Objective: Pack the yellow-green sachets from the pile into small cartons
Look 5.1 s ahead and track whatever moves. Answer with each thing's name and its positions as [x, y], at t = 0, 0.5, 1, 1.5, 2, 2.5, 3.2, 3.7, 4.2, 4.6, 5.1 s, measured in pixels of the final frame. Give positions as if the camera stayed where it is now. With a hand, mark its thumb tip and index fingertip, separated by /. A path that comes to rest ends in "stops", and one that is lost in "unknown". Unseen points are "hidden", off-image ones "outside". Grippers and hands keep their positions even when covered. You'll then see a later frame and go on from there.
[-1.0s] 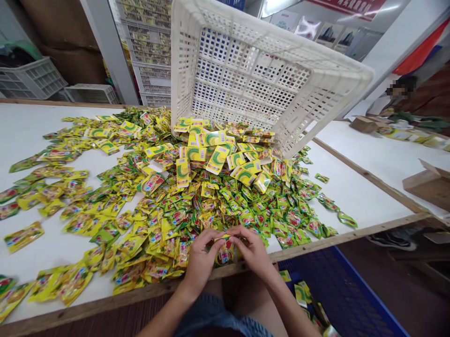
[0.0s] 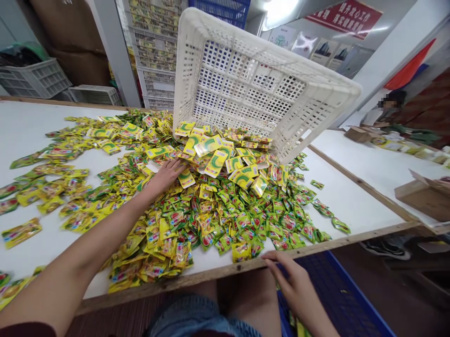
small yellow-green carton: [184, 176] [184, 167] [196, 224] [193, 234] [200, 238] [211, 239] [218, 238] [218, 241] [215, 247] [212, 250] [213, 250]
bunch of yellow-green sachets: hidden [209, 229] [217, 230] [218, 229] [224, 231] [238, 222] [224, 230] hidden hidden hidden hidden
left hand: [177, 174]/[189, 168] [185, 174]/[186, 166] [206, 230]/[208, 222] [201, 233]/[205, 224] [213, 240]/[214, 230] [226, 244]/[223, 235] [233, 248]/[232, 231] [221, 243]/[212, 226] [211, 239]/[212, 231] [212, 241]/[215, 237] [211, 241]/[214, 237]
right hand: [270, 262]/[264, 259] [206, 239]/[204, 222] [222, 226]/[218, 223] [228, 226]/[226, 216] [223, 230]/[226, 222] [239, 220]/[241, 215] [227, 229]/[225, 227] [227, 240]/[226, 233] [225, 234]/[220, 230] [220, 239]/[215, 236] [219, 239]/[215, 238]

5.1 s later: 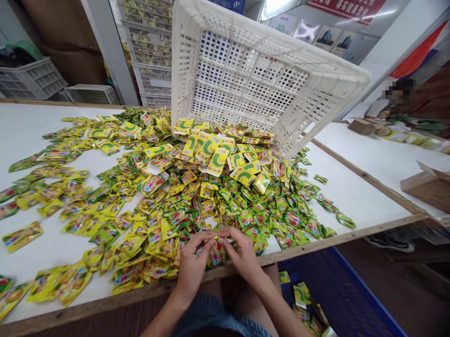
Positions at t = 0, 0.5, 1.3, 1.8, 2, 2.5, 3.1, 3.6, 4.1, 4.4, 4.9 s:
small yellow-green carton: [216, 251] [309, 267] hidden hidden hidden hidden hidden hidden hidden hidden hidden
small yellow-green carton: [243, 176] [243, 176] [244, 179] [203, 213] [180, 232] [200, 235] [204, 238] [219, 241] stops
bunch of yellow-green sachets: hidden hidden hidden [223, 234] [220, 235] [226, 228] [228, 226] [229, 230] [227, 233] [224, 230] [223, 231]
left hand: [214, 241]/[217, 237] [216, 244]/[216, 234] [215, 244]/[209, 228] unknown
right hand: [223, 239]/[219, 238] [300, 247]/[295, 247] [245, 188]/[245, 183] [226, 234]/[221, 222] [218, 240]/[216, 221] [226, 225]/[226, 221] [228, 221]/[231, 216] [234, 229]/[227, 228] [231, 235]/[224, 233] [225, 232]/[223, 224] [223, 230]/[223, 227]

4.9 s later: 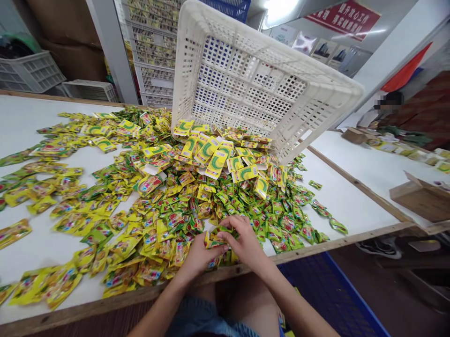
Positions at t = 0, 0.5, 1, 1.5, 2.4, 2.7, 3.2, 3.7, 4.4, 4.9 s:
small yellow-green carton: [214, 242] [211, 242] [212, 240] [212, 238] [212, 250] [214, 251] [213, 249] [212, 254] hidden hidden
small yellow-green carton: [261, 187] [261, 187] [261, 187] [261, 187] [261, 187] [261, 187] [261, 187] [261, 187] [261, 187] [269, 191]
left hand: [226, 247]/[225, 238] [224, 245]/[222, 235] [219, 248]/[216, 228] [219, 246]/[211, 220] [209, 241]/[208, 231] [213, 245]/[213, 241] [212, 235]/[213, 233] [211, 243]/[214, 240] [226, 253]/[230, 253] [228, 256]/[231, 252]
right hand: [220, 232]/[220, 229] [218, 235]/[217, 235] [213, 244]/[210, 240] [212, 242]/[207, 240] [221, 237]/[216, 233] [220, 242]/[216, 238] [218, 232]/[214, 234] [217, 242]/[213, 241] [278, 208]/[286, 205] [267, 200]/[274, 194]

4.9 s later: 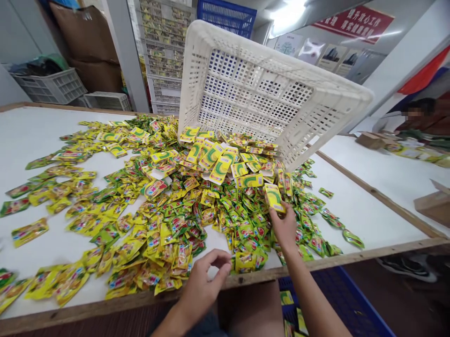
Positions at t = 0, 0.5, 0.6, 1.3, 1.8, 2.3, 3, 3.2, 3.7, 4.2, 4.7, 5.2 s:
small yellow-green carton: [274, 198] [173, 231] [163, 231] [209, 247] [211, 247] [214, 249] [222, 247] [221, 251] [223, 251] [223, 252] [226, 251] [224, 247]
bunch of yellow-green sachets: hidden [240, 246] [246, 248] [239, 251] [240, 240] [242, 240] [244, 229] [234, 236] [233, 237] [232, 234] [233, 237] [229, 238]
left hand: [229, 264]/[232, 261] [181, 233]/[187, 226] [172, 233]/[178, 226] [216, 249]/[220, 246] [218, 247]/[221, 242] [222, 249]/[225, 243] [233, 255]/[233, 255] [234, 258]/[231, 260] [235, 260]/[231, 265] [236, 260]/[233, 271] [239, 259]/[236, 253] [234, 255]/[232, 240]
right hand: [273, 208]/[281, 201] [232, 241]/[228, 235] [242, 246]/[239, 240] [240, 245]/[239, 243] [242, 235]/[242, 235] [235, 238]/[237, 230] [241, 233]/[241, 225] [237, 236]/[229, 230] [234, 243]/[230, 240] [230, 241]/[232, 231] [232, 240]/[235, 237] [228, 242]/[228, 243]

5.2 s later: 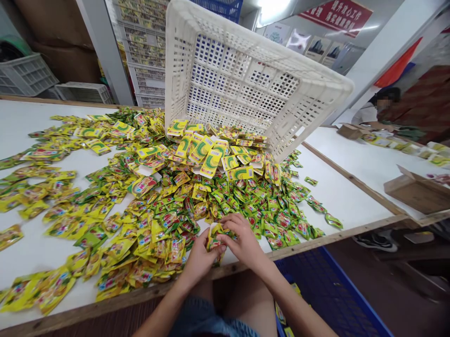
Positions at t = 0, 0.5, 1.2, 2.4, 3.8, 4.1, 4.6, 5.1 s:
small yellow-green carton: [215, 240] [212, 241] [216, 247] [213, 253] hidden hidden hidden hidden
small yellow-green carton: [211, 162] [211, 162] [211, 162] [211, 162] [201, 251] [188, 260] [186, 258] [183, 244]
bunch of yellow-green sachets: hidden hidden hidden hidden hidden hidden [205, 212] [212, 218]
left hand: [225, 246]/[223, 232] [222, 244]/[222, 234] [216, 243]/[215, 233] [211, 247]/[214, 243] [215, 255]/[214, 238] [203, 259]/[205, 245] [201, 259]/[203, 245] [197, 241]/[198, 229]
right hand: [219, 234]/[220, 235] [217, 241]/[213, 241] [228, 240]/[220, 236] [220, 244]/[215, 240] [210, 235]/[204, 239] [187, 205]/[192, 196] [204, 214]/[203, 212] [206, 219]/[204, 216]

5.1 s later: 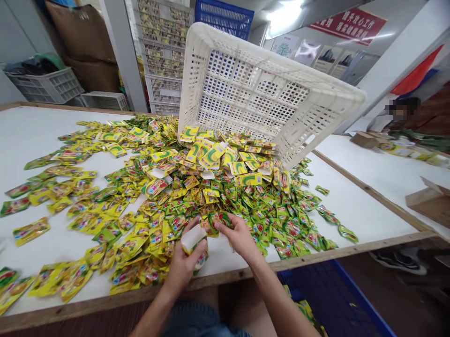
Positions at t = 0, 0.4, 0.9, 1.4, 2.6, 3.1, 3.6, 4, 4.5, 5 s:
small yellow-green carton: [194, 243] [201, 250] [213, 251] [226, 241] [225, 247] [222, 251] [219, 251] [221, 254] hidden hidden
bunch of yellow-green sachets: [221, 221] [232, 232] [229, 234] [232, 229] hidden hidden hidden hidden hidden hidden
left hand: [207, 242]/[207, 231] [209, 239]/[212, 228] [220, 240]/[222, 229] [239, 244]/[235, 240] [224, 248]/[220, 233] [220, 245]/[222, 236] [217, 241]/[220, 236] [219, 246]/[223, 243] stops
right hand: [215, 222]/[213, 219] [231, 231]/[233, 230] [235, 231]/[231, 234] [239, 231]/[235, 226] [235, 243]/[235, 238] [232, 240]/[227, 233] [225, 238]/[220, 237] [224, 244]/[220, 242] [278, 225]/[273, 219] [257, 195]/[258, 191]

